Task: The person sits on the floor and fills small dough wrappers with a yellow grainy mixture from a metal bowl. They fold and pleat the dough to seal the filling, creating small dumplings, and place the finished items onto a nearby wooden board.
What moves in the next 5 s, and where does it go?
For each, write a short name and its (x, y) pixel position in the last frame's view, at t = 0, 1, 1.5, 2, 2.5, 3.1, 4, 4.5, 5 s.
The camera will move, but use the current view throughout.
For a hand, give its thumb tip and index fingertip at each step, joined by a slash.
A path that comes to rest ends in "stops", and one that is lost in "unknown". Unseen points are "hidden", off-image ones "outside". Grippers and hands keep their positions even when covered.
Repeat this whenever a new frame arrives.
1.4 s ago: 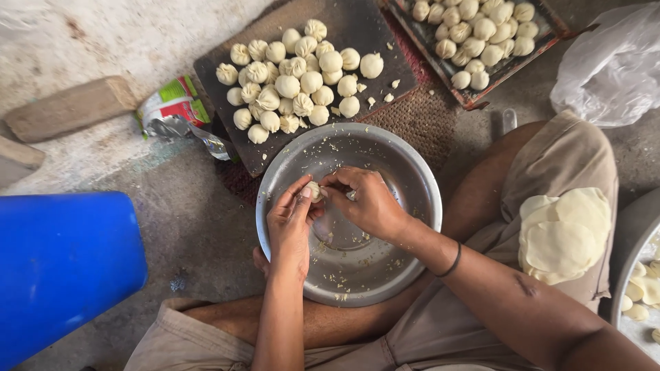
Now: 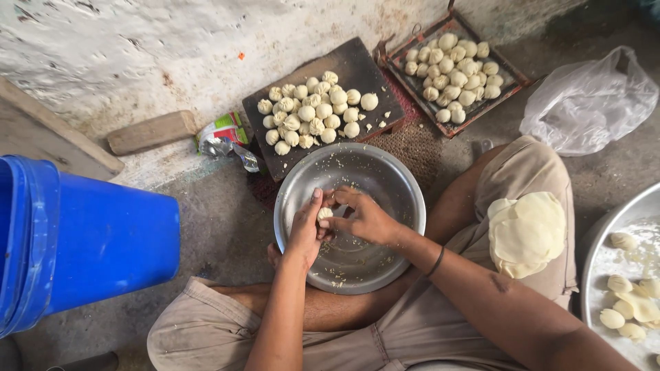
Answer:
small pleated dumpling: (325, 214) (399, 99) (360, 77) (350, 77) stops
stack of flat dough wrappers: (527, 235) (527, 235) (527, 235) (527, 235) (527, 235) (527, 235) (527, 248) outside outside
left hand: (313, 191)/(331, 196) (336, 191)/(344, 193) (329, 189)/(339, 188) (310, 181)/(319, 183) (369, 240)/(369, 196) (332, 228)/(345, 212) (505, 258)/(502, 238) (421, 223)/(430, 218) (367, 220)/(377, 214)
right hand: (326, 223)/(326, 208) (400, 81)/(390, 87) (362, 63)/(361, 59) (393, 125)/(395, 118) (373, 203)/(343, 200) (325, 235)/(314, 216) (534, 263)/(537, 228) outside (625, 298)/(631, 296)

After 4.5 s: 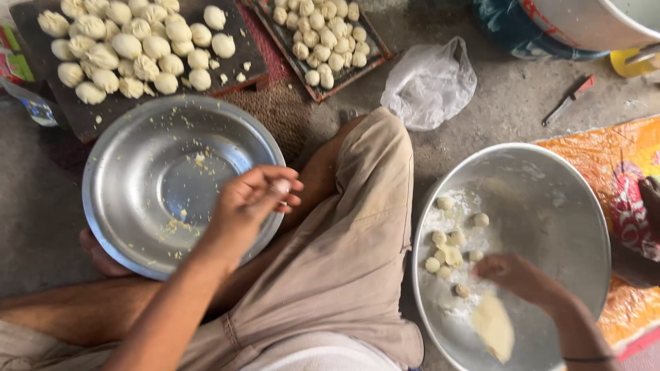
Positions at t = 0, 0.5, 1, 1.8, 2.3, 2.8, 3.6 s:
steel bowl with filling crumbs: (184, 188) (184, 188) (184, 188) (195, 174) (195, 168) (160, 189) (113, 155)
left hand: (285, 183)/(295, 179) (222, 181)/(235, 175) (156, 134)/(164, 125) (98, 134)/(94, 121) (105, 150)/(92, 135) (62, 159)/(73, 157) (32, 176)/(24, 166)
right hand: (476, 276)/(472, 274) (447, 244)/(450, 242) (493, 258)/(497, 263) (254, 127)/(261, 117) (257, 125)/(261, 98) (251, 122)/(250, 99) (136, 105)/(133, 103)

